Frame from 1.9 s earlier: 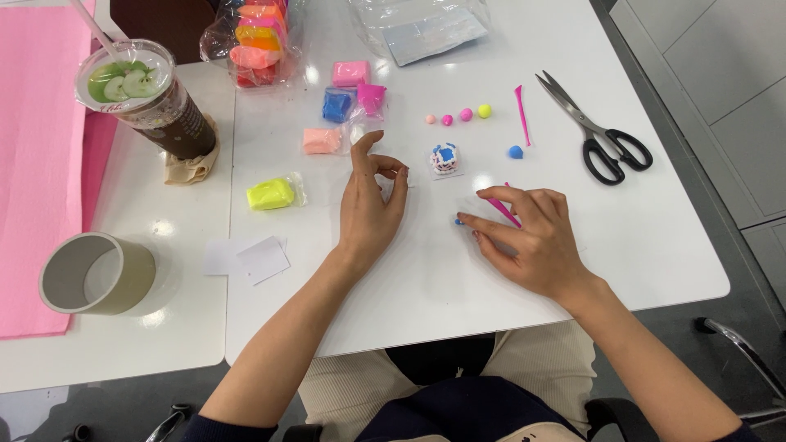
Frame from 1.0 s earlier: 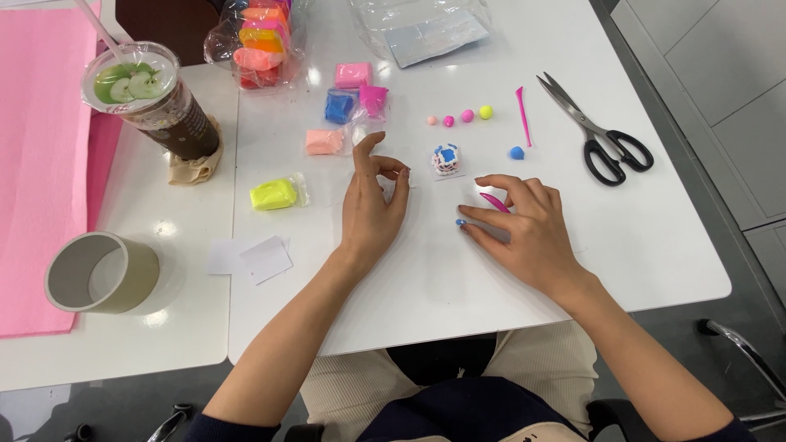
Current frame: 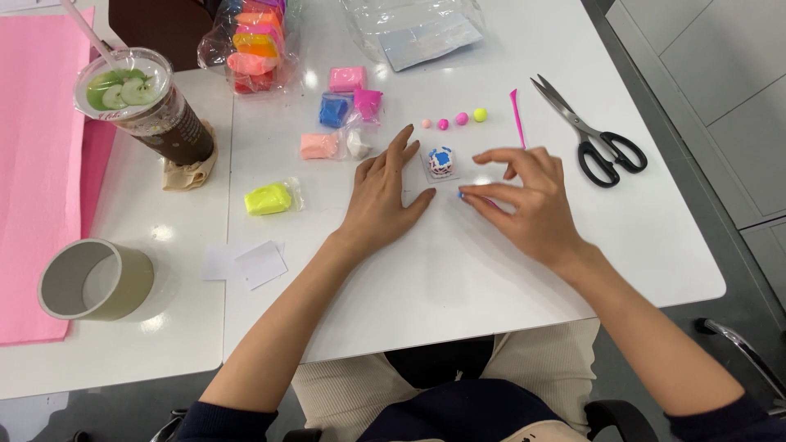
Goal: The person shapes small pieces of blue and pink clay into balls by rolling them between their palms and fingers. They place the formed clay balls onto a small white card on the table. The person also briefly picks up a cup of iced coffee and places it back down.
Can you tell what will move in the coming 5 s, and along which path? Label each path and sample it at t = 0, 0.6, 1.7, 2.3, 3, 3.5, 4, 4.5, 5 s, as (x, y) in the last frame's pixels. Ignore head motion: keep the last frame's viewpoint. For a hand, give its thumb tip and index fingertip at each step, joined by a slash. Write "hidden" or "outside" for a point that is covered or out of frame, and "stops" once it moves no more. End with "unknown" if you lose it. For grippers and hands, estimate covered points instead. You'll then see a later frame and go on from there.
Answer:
tiny blue clay piece: (462, 194) (447, 162) hidden hidden hidden hidden hidden hidden hidden
left hand: (430, 192)/(410, 129) (426, 189)/(413, 121) (430, 173)/(429, 123) (450, 172)/(428, 122) (453, 172)/(425, 118) (449, 196)/(425, 122) (453, 188)/(423, 119) (450, 170)/(423, 117) (451, 172)/(423, 118)
right hand: (465, 193)/(467, 192) (453, 165)/(454, 164) (449, 168)/(451, 160) (490, 141)/(485, 129) (483, 144)/(479, 131) (483, 169)/(473, 131) (480, 174)/(469, 138) stops

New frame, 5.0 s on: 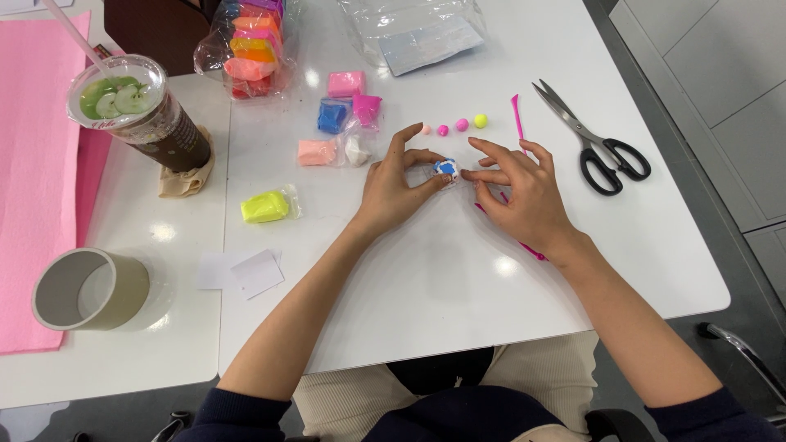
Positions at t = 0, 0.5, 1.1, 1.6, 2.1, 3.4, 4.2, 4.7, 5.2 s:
white clay figurine with blue and red decorations: (446, 171) (448, 171) (448, 171) (456, 166) (462, 167) (443, 158) stops
blue clay lump: (510, 163) (510, 163) (510, 163) (510, 163) (510, 163) (513, 152) (482, 197) (519, 160) (508, 164)
left hand: (450, 180)/(422, 126) (454, 208)/(422, 127) (415, 176)/(402, 127) (446, 219)/(416, 156) (446, 206)/(416, 141) (447, 212)/(454, 171) (472, 201)/(453, 177) (464, 193)/(453, 181) (468, 199)/(457, 180)
right hand: (477, 182)/(468, 149) (480, 181)/(470, 145) (518, 167)/(506, 119) (501, 213)/(495, 144) (502, 217)/(498, 153) (512, 160)/(508, 146) (472, 206)/(471, 191) (508, 163)/(515, 156) (478, 205)/(476, 180)

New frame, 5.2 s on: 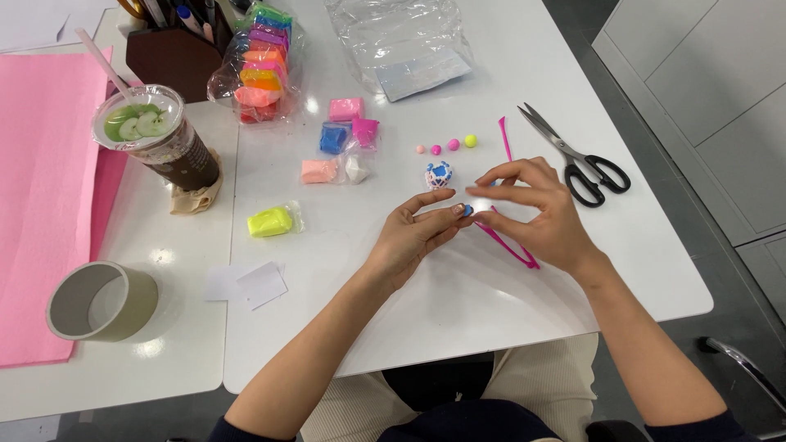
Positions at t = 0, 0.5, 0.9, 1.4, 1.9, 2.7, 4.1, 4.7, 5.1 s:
tiny blue clay piece: (468, 210) hidden hidden hidden hidden hidden hidden (428, 236) (431, 238)
left hand: (462, 210)/(452, 194) (464, 210)/(449, 189) (465, 211)/(447, 188) (467, 211)/(461, 191) (440, 238)/(440, 231) (406, 184)/(463, 157) (384, 176)/(445, 142) (372, 171)/(431, 140) (350, 163)/(406, 145)
right hand: (472, 216)/(469, 193) (471, 212)/(470, 206) (472, 207)/(473, 209) (505, 200)/(512, 192) (481, 218)/(484, 213) (437, 265)/(443, 201) (459, 252)/(430, 229) (436, 244)/(433, 219) (440, 222)/(437, 209)

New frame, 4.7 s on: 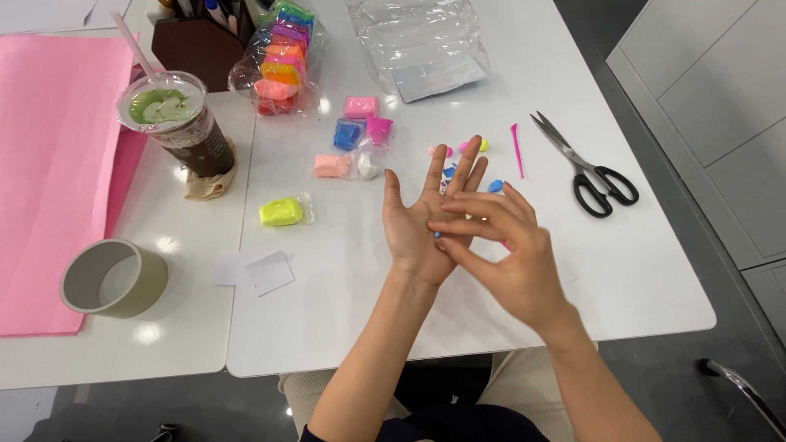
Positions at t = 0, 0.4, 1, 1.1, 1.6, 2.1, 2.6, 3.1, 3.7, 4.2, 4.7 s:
tiny blue clay piece: (437, 235) (440, 237) (443, 241) (445, 240) (445, 240) (439, 238) (438, 243) (436, 250) (440, 251) (443, 252) (446, 254)
left hand: (387, 168)/(446, 142) (365, 159)/(421, 145) (321, 158)/(370, 148) (323, 160)/(371, 148) (332, 162)/(376, 154) (418, 176)/(470, 167) (411, 177)/(465, 163) (401, 170)/(458, 149) (407, 168)/(462, 152) (414, 171)/(467, 159) (414, 172)/(469, 159)
right hand: (445, 242)/(443, 217) (450, 221)/(448, 208) (441, 242)/(435, 214) (443, 244)/(436, 212) (459, 226)/(454, 221) (448, 241)/(446, 239) (450, 285)/(427, 230) (486, 320)/(472, 232) (482, 323)/(466, 266) (496, 285)/(452, 242) (495, 274)/(482, 243)

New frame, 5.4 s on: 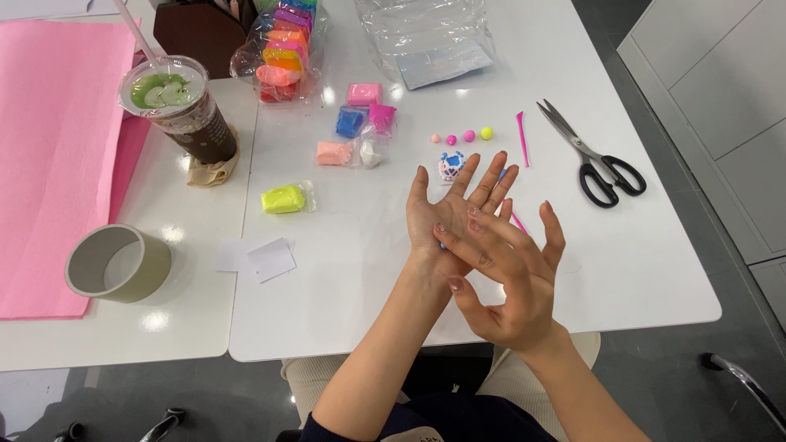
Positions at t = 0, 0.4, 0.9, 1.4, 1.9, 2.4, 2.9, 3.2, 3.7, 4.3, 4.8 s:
tiny blue clay piece: (442, 246) (443, 243) (444, 236) (444, 240) (445, 240) (446, 238) (446, 235) stops
left hand: (423, 166)/(478, 158) (415, 165)/(468, 155) (411, 167)/(463, 156) (409, 171)/(458, 158) (407, 177)/(455, 161) (416, 164)/(467, 149) (404, 158)/(455, 143) (402, 150)/(456, 139) (401, 166)/(408, 161) (438, 264)/(436, 218) (441, 263)/(441, 214)
right hand: (456, 268)/(462, 234) (456, 253)/(469, 227) (451, 244)/(470, 211) (446, 253)/(459, 220) (454, 234)/(450, 229) (471, 250)/(458, 210) (464, 238)/(466, 215) (450, 227)/(450, 205) (455, 233)/(459, 168) (452, 233)/(456, 171) (459, 239)/(463, 174)

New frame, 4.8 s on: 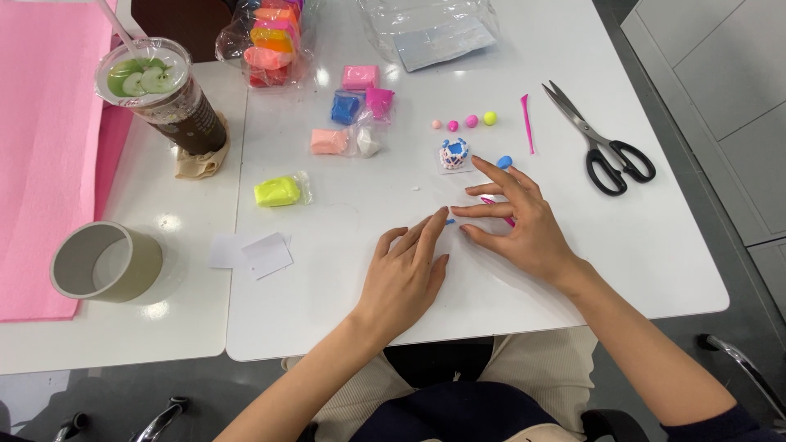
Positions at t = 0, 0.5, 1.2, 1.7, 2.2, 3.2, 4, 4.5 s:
left hand: (443, 255)/(444, 205) (443, 255)/(447, 205) (443, 256)/(450, 204) (414, 198)/(409, 158) (450, 169)/(427, 142) (465, 156)/(442, 139) (413, 158)/(413, 135) (406, 153)/(403, 127)
right hand: (462, 230)/(467, 162) (463, 232)/(463, 177) (464, 229)/(461, 183) (481, 207)/(483, 177) (474, 183)/(475, 160) (500, 140)/(499, 141) (515, 141)/(499, 158) (480, 204)/(485, 192)

